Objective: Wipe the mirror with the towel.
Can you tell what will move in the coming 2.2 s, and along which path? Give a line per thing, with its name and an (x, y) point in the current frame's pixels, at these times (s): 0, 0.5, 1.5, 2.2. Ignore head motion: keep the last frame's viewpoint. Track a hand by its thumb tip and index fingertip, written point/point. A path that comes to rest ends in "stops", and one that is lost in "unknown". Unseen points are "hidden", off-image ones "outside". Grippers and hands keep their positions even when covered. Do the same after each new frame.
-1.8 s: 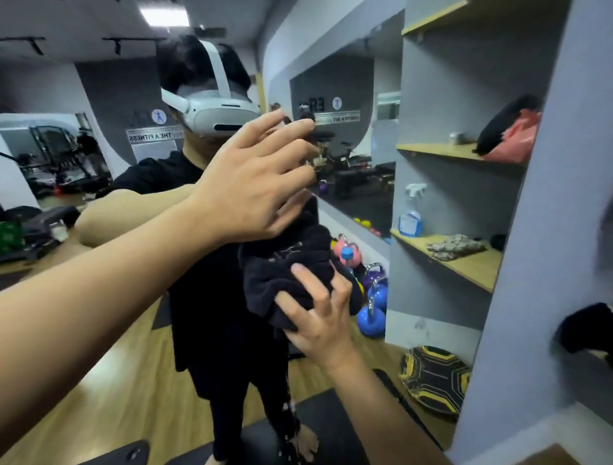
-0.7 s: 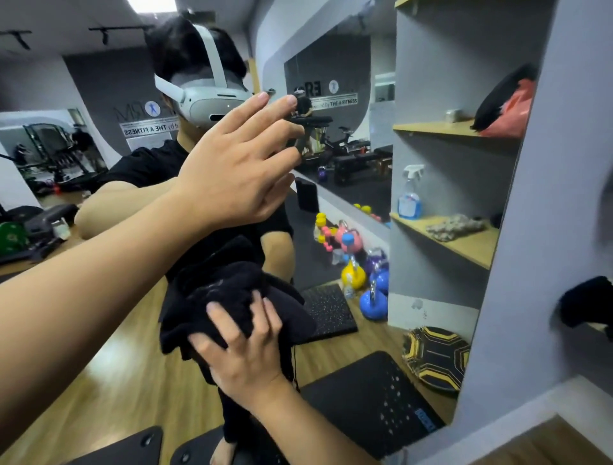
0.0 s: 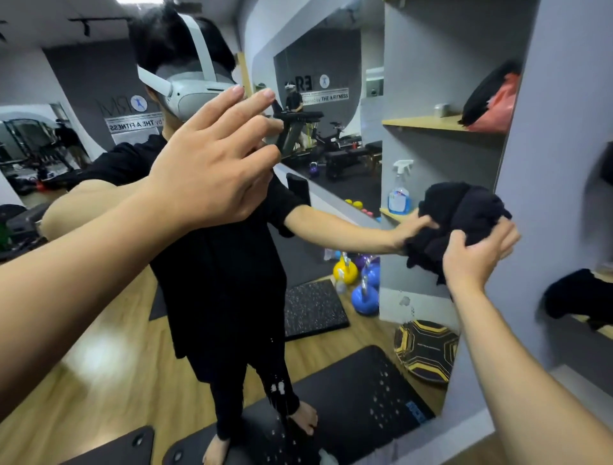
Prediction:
dark towel: (469, 219) (235, 334) (356, 309) (420, 314)
left hand: (266, 157)/(262, 149) (265, 162)/(259, 148) (315, 222)/(309, 213) (317, 221)/(311, 213)
right hand: (463, 234)/(489, 215) (213, 372)/(204, 365) (326, 332)/(339, 314) (403, 339)/(418, 322)

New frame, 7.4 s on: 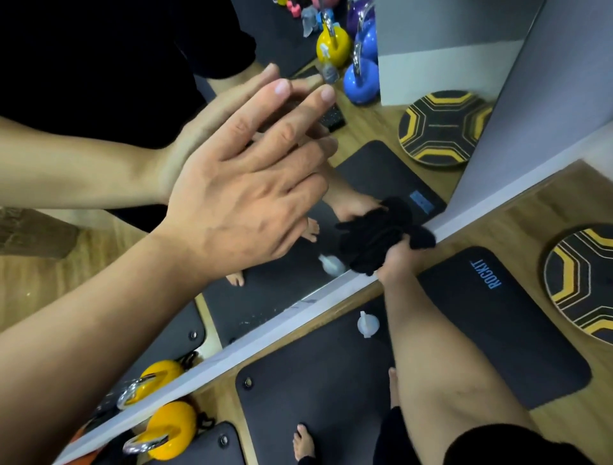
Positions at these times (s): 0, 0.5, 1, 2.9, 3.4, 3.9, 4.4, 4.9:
dark towel: hidden hidden (383, 247) (212, 347) (242, 315) (198, 349) (143, 352) (136, 363)

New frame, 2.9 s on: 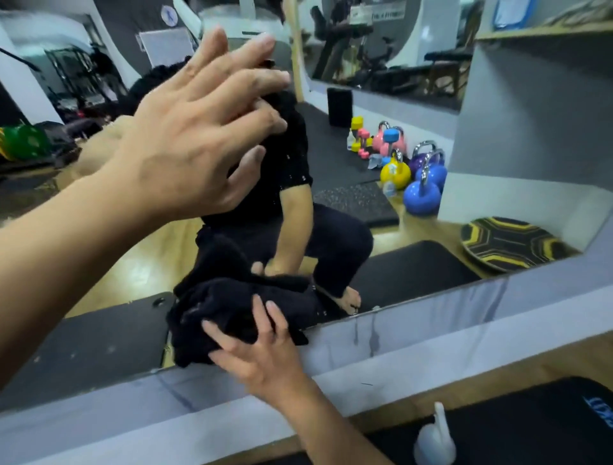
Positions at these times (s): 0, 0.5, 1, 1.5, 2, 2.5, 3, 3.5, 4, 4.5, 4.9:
dark towel: (235, 314) (397, 160) (261, 242) (293, 46) (289, 27) outside outside hidden hidden hidden outside
left hand: (248, 134)/(260, 117) (207, 105)/(232, 66) (250, 186)/(278, 163) (257, 120)/(317, 94) (287, 111)/(338, 80) outside unknown
right hand: (219, 345)/(212, 349) (365, 204)/(405, 168) (242, 273)/(230, 271) (288, 121)/(300, 87) (269, 139)/(286, 109) outside unknown

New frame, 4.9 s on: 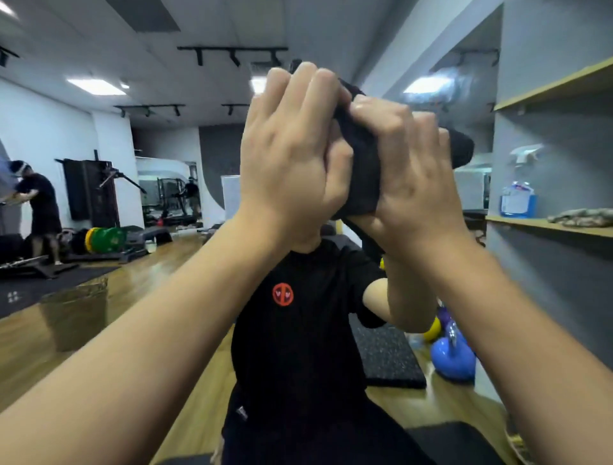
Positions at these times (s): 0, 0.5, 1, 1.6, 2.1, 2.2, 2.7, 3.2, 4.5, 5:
dark towel: (359, 158) (353, 317) (363, 20) outside outside (388, 32) (352, 304) outside hidden hidden
left hand: (331, 127)/(330, 114) (344, 332)/(347, 304) outside outside outside outside (531, 165)/(514, 165) (510, 235)/(508, 225) unknown
right hand: (334, 191)/(360, 108) (348, 349)/(354, 309) (333, 68)/outside outside (320, 29)/outside (318, 77)/outside (332, 349)/(348, 297) outside unknown

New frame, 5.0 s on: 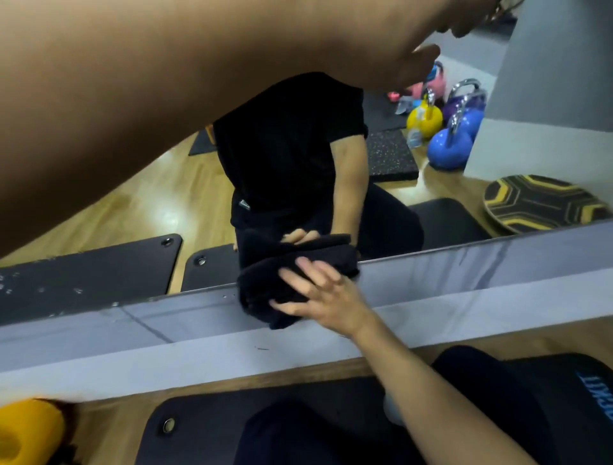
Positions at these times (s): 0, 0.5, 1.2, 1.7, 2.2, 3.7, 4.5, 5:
dark towel: hidden hidden (231, 202) (189, 222) (134, 252) outside hidden hidden

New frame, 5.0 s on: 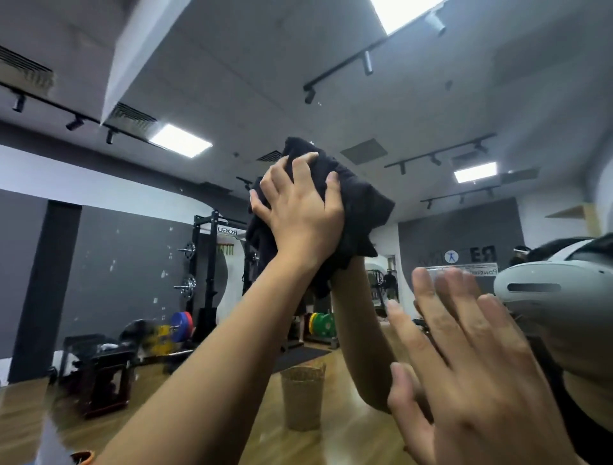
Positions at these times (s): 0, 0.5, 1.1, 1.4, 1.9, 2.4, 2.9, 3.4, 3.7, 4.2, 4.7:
dark towel: (308, 201) (314, 115) (321, 141) (324, 224) (316, 426) outside outside (277, 413) (283, 246) (272, 95) (269, 104)
left hand: (328, 173)/(314, 160) (330, 72)/(316, 75) (341, 110)/(329, 104) (346, 199)/(330, 183) (342, 429)/(325, 386) outside outside (296, 417)/(281, 394) (301, 250)/(293, 231) (285, 87)/(288, 91) (263, 131)/(255, 89)
right hand: (413, 356)/(404, 300) (411, 317)/(411, 289) (393, 245)/(400, 188) (402, 242)/(400, 193) (394, 316)/(390, 270) outside/(310, 436) outside/(327, 442) (313, 442)/(298, 446) (303, 281)/(291, 269) (277, 92)/(289, 91) (264, 127)/(275, 98)

